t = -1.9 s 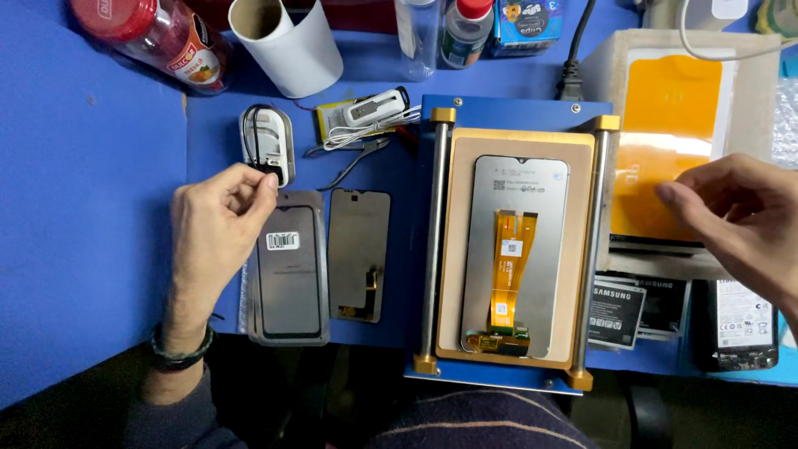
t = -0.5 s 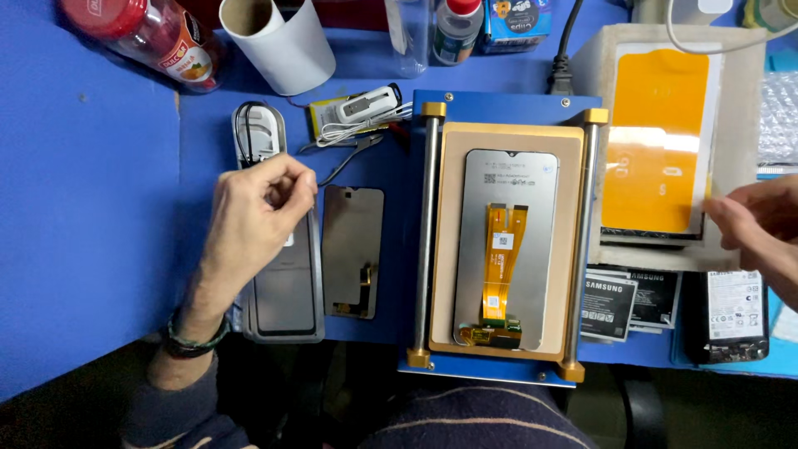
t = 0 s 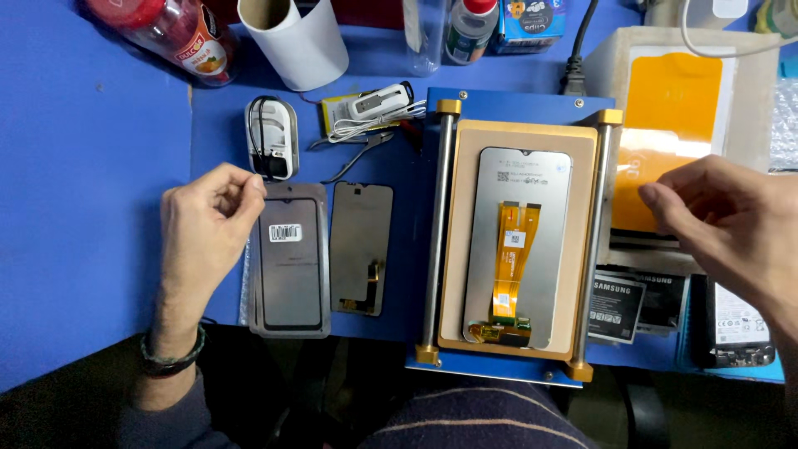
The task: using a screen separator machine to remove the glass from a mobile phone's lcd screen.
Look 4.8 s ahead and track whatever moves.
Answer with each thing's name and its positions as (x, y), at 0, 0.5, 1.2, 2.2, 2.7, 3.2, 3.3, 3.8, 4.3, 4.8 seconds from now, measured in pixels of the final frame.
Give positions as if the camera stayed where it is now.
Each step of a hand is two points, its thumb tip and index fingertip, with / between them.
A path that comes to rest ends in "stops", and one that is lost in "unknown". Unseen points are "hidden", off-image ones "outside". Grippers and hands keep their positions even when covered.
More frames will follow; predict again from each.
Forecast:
thin cutting wire: (451, 188) (522, 213) (539, 213) (492, 224) (570, 229) (566, 218) (543, 218) (452, 224) (535, 229) (571, 229)
left hand: (260, 182)/(259, 200) (344, 178)/(342, 189) (342, 188)/(333, 208) (311, 217)/(309, 230) (397, 190)/(388, 204) (358, 205)/(346, 226) (335, 217)/(327, 238) (264, 243)/(261, 264) (354, 197)/(346, 211) (380, 185)/(368, 205)
right hand: (650, 192)/(658, 201) (705, 250)/(712, 255) (723, 243)/(735, 264) (681, 240)/(691, 253) (743, 265)/(739, 281) (757, 225)/(767, 264) (741, 220)/(742, 237) (647, 203)/(655, 214) (720, 277)/(727, 284) (758, 271)/(757, 297)

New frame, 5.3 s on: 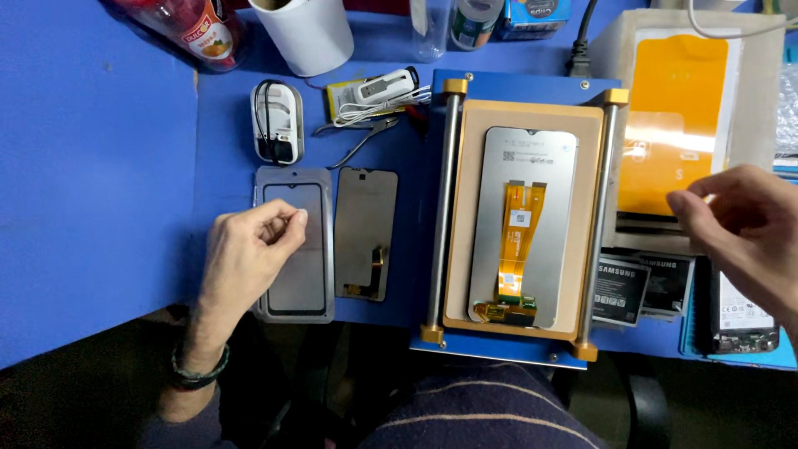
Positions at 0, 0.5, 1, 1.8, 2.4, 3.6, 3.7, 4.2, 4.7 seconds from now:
thin cutting wire: (486, 208) (449, 211) (551, 227) (540, 220) (462, 220) (537, 227) (513, 228) (446, 215) (518, 228)
left hand: (301, 218)/(293, 237) (266, 229)/(260, 249) (381, 177)/(369, 190) (336, 214)/(323, 237) (278, 223)/(272, 246) (353, 209)/(341, 229) (331, 224)/(318, 246) (267, 220)/(259, 241) (369, 187)/(356, 204)
right hand: (668, 194)/(681, 201) (643, 195)/(650, 197) (731, 289)/(730, 297) (732, 225)/(736, 255) (652, 219)/(662, 225) (715, 257)/(716, 259) (692, 240)/(698, 247) (636, 208)/(645, 207) (700, 298)/(701, 308)

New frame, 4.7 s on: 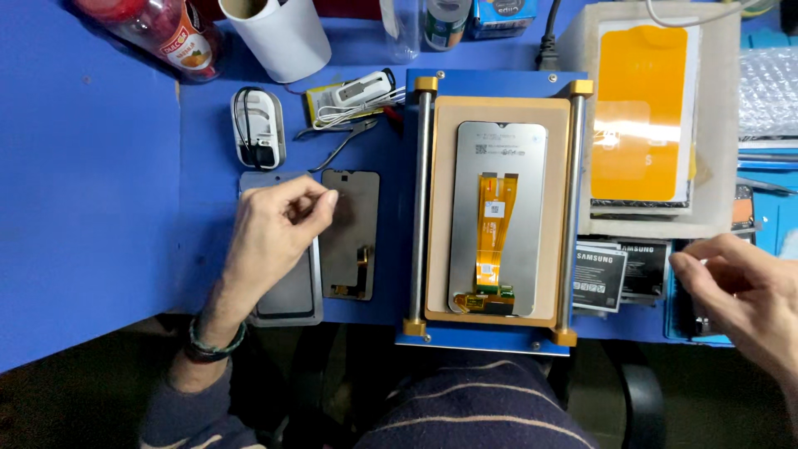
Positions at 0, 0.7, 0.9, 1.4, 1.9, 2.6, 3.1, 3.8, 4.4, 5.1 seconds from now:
thin cutting wire: (504, 223) (550, 229) (493, 223) (428, 227) (513, 236) (564, 232) (440, 237) (491, 243) (566, 246) (451, 240)
left hand: (354, 188)/(342, 205) (341, 214)/(333, 235) (297, 246)/(288, 269) (258, 249)/(251, 272) (362, 195)/(343, 216) (352, 221)/(338, 245) (260, 284)/(253, 305) (342, 209)/(318, 229) (385, 196)/(371, 218) (255, 286)/(250, 310)
right hand: (686, 284)/(687, 294) (707, 243)/(710, 249) (646, 209)/(656, 218) (616, 210)/(623, 216) (692, 291)/(690, 300) (720, 245)/(719, 256) (602, 188)/(615, 199) (670, 294)/(667, 302) (753, 283)/(746, 306) (624, 194)/(631, 202)

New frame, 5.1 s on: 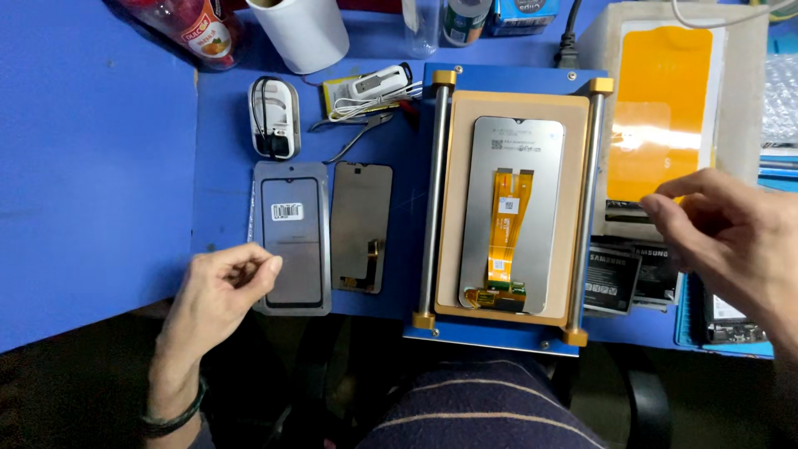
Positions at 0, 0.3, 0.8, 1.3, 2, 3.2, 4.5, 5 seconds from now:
thin cutting wire: (460, 234) (432, 238) (499, 244) (558, 256) (456, 235) (557, 257) (429, 246) (508, 255)
left hand: (263, 273)/(258, 296) (256, 262)/(243, 287) (357, 201)/(340, 222) (399, 197)/(380, 220) (264, 260)/(258, 280) (411, 190)/(393, 210) (268, 259)/(261, 281) (373, 204)/(355, 224)
right hand: (637, 195)/(644, 204) (621, 224)/(628, 217) (686, 303)/(682, 313) (739, 324)/(731, 330) (633, 195)/(643, 207) (723, 334)/(714, 339) (625, 244)/(632, 245) (681, 330)/(677, 339)

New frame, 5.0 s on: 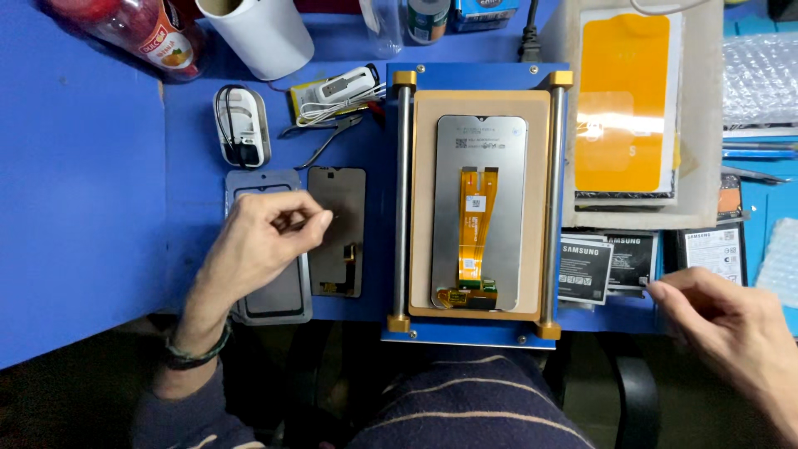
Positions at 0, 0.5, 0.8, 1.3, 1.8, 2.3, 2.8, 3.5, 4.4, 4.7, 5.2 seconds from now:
thin cutting wire: (490, 248) (544, 254) (500, 248) (415, 250) (439, 261) (515, 265) (546, 261) (412, 261) (510, 281) (530, 277) (459, 257)
left hand: (350, 205)/(332, 227) (361, 220)/(345, 242) (296, 265)/(283, 289) (239, 307)/(236, 327) (284, 258)/(265, 280) (368, 204)/(349, 225) (350, 236)/(332, 258) (239, 312)/(235, 334) (361, 221)/(339, 243) (354, 233)/(332, 254) (271, 296)/(262, 319)
right hand: (666, 312)/(662, 321) (719, 290)/(719, 300) (663, 228)/(668, 244) (578, 200)/(590, 208) (634, 280)/(636, 291) (688, 336)/(684, 349) (714, 287)/(716, 294) (586, 223)/(590, 228) (674, 361)/(673, 374) (713, 316)/(711, 333) (615, 212)/(619, 228)

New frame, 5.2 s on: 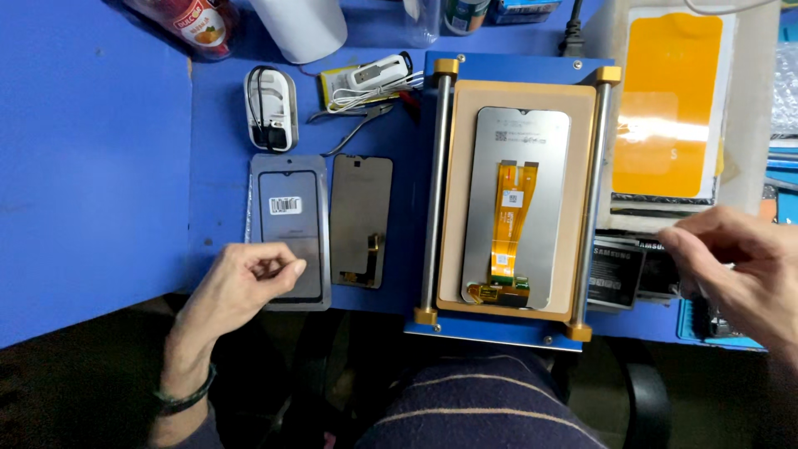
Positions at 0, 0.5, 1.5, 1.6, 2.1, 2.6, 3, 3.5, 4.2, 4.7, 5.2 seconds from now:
thin cutting wire: (481, 253) (443, 259) (563, 272) (544, 270) (456, 264) (450, 273) (508, 281) (554, 289) (438, 277) (457, 284) (530, 290)
left hand: (288, 282)/(278, 304) (290, 257)/(273, 278) (377, 231)/(365, 251) (354, 247)/(341, 269) (275, 290)/(267, 310) (300, 248)/(302, 263) (375, 219)/(366, 238) (367, 246)/(357, 268) (266, 319)/(259, 338) (317, 267)/(299, 287) (399, 223)/(384, 245)
right hand: (646, 216)/(648, 233) (638, 279)/(638, 291) (723, 313)/(719, 325) (706, 296)/(703, 308) (621, 235)/(627, 250) (626, 309)/(625, 322) (664, 362)/(662, 375) (725, 335)/(719, 344) (605, 232)/(612, 254) (640, 317)/(640, 330) (680, 379)/(676, 391)

